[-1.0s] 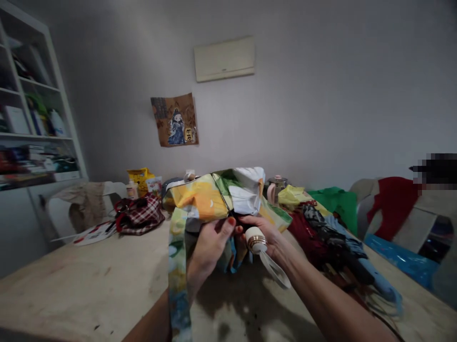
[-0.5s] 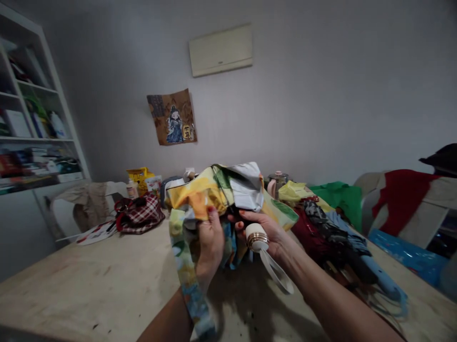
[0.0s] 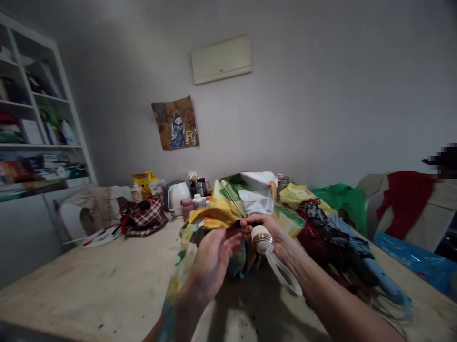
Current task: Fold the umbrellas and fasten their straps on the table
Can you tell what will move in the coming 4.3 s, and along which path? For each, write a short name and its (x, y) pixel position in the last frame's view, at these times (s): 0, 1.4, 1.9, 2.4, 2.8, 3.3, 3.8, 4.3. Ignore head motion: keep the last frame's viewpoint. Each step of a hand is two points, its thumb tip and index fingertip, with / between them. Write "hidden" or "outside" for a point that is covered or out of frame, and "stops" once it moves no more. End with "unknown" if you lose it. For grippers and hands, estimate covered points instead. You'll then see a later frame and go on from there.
yellow, green and blue patterned folding umbrella: (239, 211) (234, 208) (239, 205) (236, 208) (228, 211) (229, 205) (223, 211) (226, 212)
left hand: (225, 227)/(232, 226) (201, 228)/(200, 221) (236, 221)/(244, 211) (188, 207)/(181, 194) (183, 194)/(183, 200) (155, 198)/(183, 194) (163, 194)/(165, 186) (191, 219)/(193, 205)
right hand: (243, 221)/(244, 221) (252, 213)/(258, 212) unknown

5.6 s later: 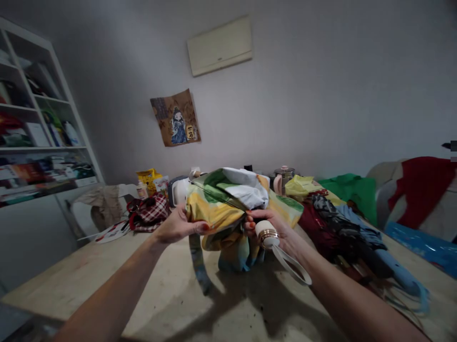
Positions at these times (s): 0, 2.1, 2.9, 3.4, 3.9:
yellow, green and blue patterned folding umbrella: (232, 209) (248, 196) (254, 193) (243, 192) (210, 206)
left hand: (207, 227)/(213, 214) (207, 239)/(217, 231) (240, 259)/(238, 259) unknown
right hand: (247, 216)/(252, 217) (239, 237)/(244, 240) (245, 225)/(246, 230) (240, 240)/(238, 225) (232, 250)/(233, 240)

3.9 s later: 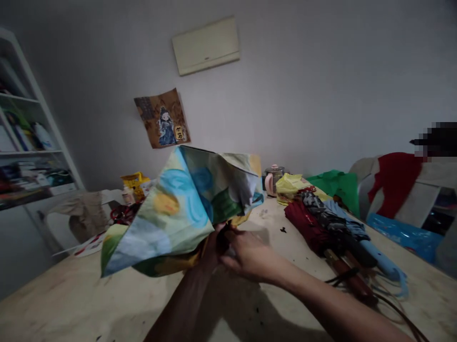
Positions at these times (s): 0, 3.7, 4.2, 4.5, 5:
yellow, green and blue patterned folding umbrella: (200, 209) (232, 218) (230, 220) (235, 216) (223, 214)
left hand: (226, 222)/(227, 225) (245, 246)/(240, 252) (247, 250)/(243, 247) (245, 254)/(241, 254) (233, 238)/(229, 242)
right hand: (223, 254)/(224, 243) (215, 176)/(220, 171) (240, 233)/(238, 230) (239, 243)/(236, 243) (266, 214)/(261, 213)

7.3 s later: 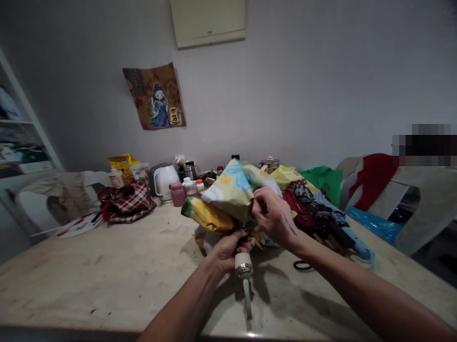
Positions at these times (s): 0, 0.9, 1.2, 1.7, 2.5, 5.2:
yellow, green and blue patterned folding umbrella: (232, 204) (235, 214) (238, 216) (246, 213) (238, 207) (220, 206)
left hand: (248, 232)/(245, 234) (253, 236)/(248, 240) (258, 238)/(251, 243) (263, 245)/(254, 248) (252, 227)/(253, 235) unknown
right hand: (257, 200)/(255, 206) (264, 206)/(266, 209) (255, 204)/(248, 185) (265, 195)/(266, 193) (270, 212)/(272, 217) (276, 178)/(280, 179)

